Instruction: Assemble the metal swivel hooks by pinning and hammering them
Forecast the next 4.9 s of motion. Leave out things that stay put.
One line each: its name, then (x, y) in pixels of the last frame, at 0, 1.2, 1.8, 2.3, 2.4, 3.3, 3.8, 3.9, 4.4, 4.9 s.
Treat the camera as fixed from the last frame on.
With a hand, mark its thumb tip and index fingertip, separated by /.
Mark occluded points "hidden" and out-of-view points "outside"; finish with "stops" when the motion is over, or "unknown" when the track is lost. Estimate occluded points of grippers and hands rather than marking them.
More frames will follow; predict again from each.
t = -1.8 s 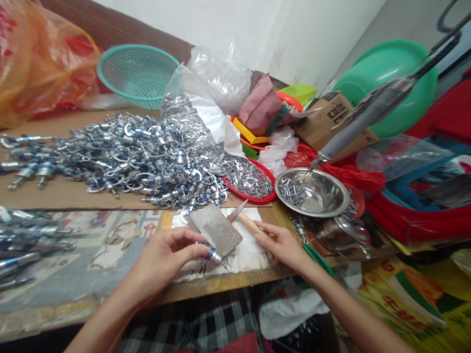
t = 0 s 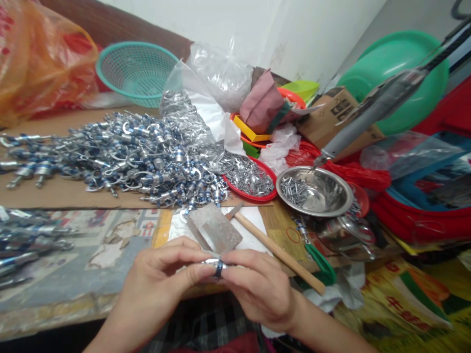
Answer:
wooden-handled hammer: (271, 245) (271, 245) (271, 245) (271, 245) (271, 245) (271, 245) (271, 245) (271, 245) (253, 231) (255, 234)
silver swivel hook with blue bands: (216, 267) (206, 257) (206, 247) (207, 249) (207, 249) (205, 249) (200, 244) (200, 244) (205, 251) (203, 250)
left hand: (213, 266)/(217, 269) (211, 263)/(207, 246) (214, 251)/(204, 225) (211, 252)/(195, 227) (210, 252)/(196, 227) (209, 253)/(197, 228) (211, 254)/(198, 229) (211, 255)/(198, 229) (212, 255)/(197, 229) (213, 251)/(197, 229)
right hand: (229, 280)/(217, 278) (216, 274)/(209, 267) (253, 188)/(249, 180) (246, 191)/(242, 190) (228, 221)/(221, 223) (219, 249)/(209, 250) (212, 240)/(201, 236) (212, 238)/(202, 236) (247, 229)/(247, 214) (276, 263)/(261, 236)

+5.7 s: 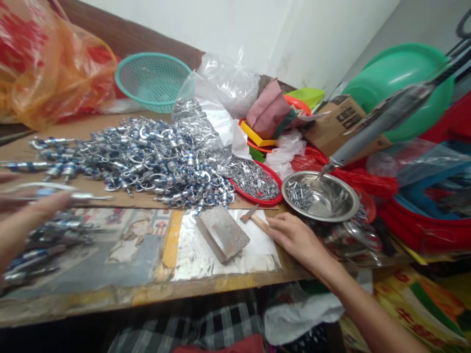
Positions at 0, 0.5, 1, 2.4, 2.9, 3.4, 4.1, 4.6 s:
wooden-handled hammer: (271, 233) (288, 243) stops
silver swivel hook with blue bands: (113, 226) (36, 210) hidden hidden hidden hidden hidden hidden
silver swivel hook with blue bands: hidden hidden (172, 182) (215, 239) (218, 245) (220, 251) (218, 248) (216, 246)

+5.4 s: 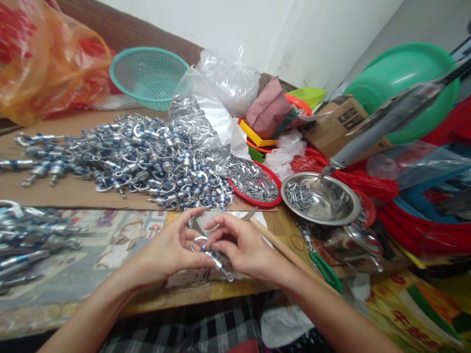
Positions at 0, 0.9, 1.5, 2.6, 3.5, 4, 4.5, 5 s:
wooden-handled hammer: (283, 248) (283, 248) (283, 248) (258, 253) (270, 244) (275, 249) stops
silver swivel hook with blue bands: (212, 255) (210, 254) (213, 258) (214, 259) (217, 255) (219, 254) (214, 255) (220, 260)
left hand: (216, 261)/(206, 211) (216, 261)/(207, 212) (213, 251)/(201, 218) (214, 253)/(198, 218) (209, 251)/(213, 250) (209, 253)/(217, 253) (214, 260)/(221, 244) (213, 257)/(217, 260)
right hand: (213, 245)/(204, 230) (213, 248)/(210, 248) (211, 249)/(208, 248) (274, 270)/(252, 245) (259, 214)/(253, 211) (263, 186)/(259, 179) (228, 256)/(219, 263) (234, 281)/(218, 274)

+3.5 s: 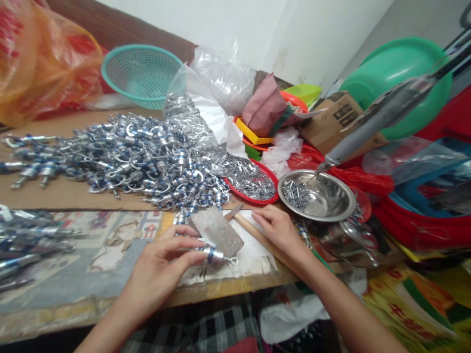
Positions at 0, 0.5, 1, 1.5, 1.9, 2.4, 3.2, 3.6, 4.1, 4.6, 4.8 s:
wooden-handled hammer: (265, 241) (270, 246) (270, 246) (270, 246) (270, 246) (270, 246) (270, 246) (270, 246) (262, 236) (259, 257) (263, 251)
left hand: (204, 251)/(207, 249) (204, 253)/(211, 252) (208, 259)/(215, 243) (207, 256)/(210, 259) (212, 258)/(212, 242) (213, 246)/(201, 219) (209, 248)/(200, 216) (209, 249)/(200, 216) (209, 249)/(200, 217) (208, 249)/(199, 217) (209, 249)/(205, 225)
right hand: (255, 212)/(249, 209) (259, 184)/(255, 177) (222, 255)/(213, 262) (228, 279)/(211, 273) (220, 270)/(208, 263) (258, 194)/(249, 192) (212, 244)/(211, 252) (207, 238)/(205, 239) (266, 245)/(264, 237) (284, 287)/(263, 263) (276, 265)/(263, 243)

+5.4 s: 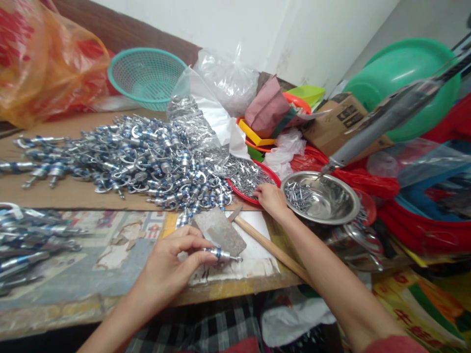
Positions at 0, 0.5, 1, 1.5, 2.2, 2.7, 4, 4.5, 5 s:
wooden-handled hammer: (269, 246) (269, 246) (269, 246) (269, 246) (269, 246) (269, 246) (263, 238) (254, 260) (269, 234)
silver swivel hook with blue bands: (217, 254) (218, 253) (223, 257) (221, 260) (209, 258) (210, 255) (209, 255) (209, 256) (124, 238)
left hand: (215, 252)/(218, 252) (214, 252)/(215, 232) (215, 257)/(219, 253) (218, 259)/(219, 268) (217, 256)/(207, 220) stops
right hand: (255, 191)/(253, 195) (234, 221)/(232, 220) (224, 270)/(223, 248) (237, 271)/(219, 270) (253, 193)/(246, 192) (254, 196)/(249, 195) (263, 243)/(261, 238) (276, 280)/(255, 254) (268, 236)/(265, 223)

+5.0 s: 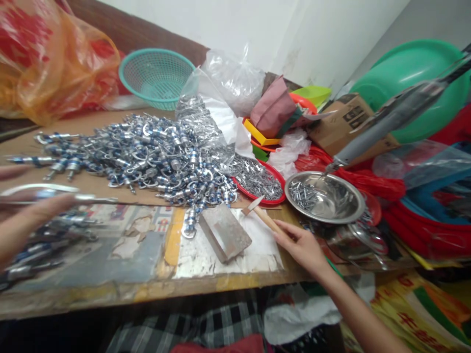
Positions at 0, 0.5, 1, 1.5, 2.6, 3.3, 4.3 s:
silver swivel hook with blue bands: (143, 228) (43, 203) hidden hidden hidden hidden hidden
silver swivel hook with blue bands: (190, 222) (190, 222) (195, 225) (223, 237) (230, 244) (222, 243) (222, 248)
right hand: (274, 233)/(271, 221) (263, 193)/(261, 188) (263, 183)/(259, 183) (228, 233)/(221, 232) (239, 266)/(223, 258) (229, 261)/(218, 256) (260, 191)/(256, 192)

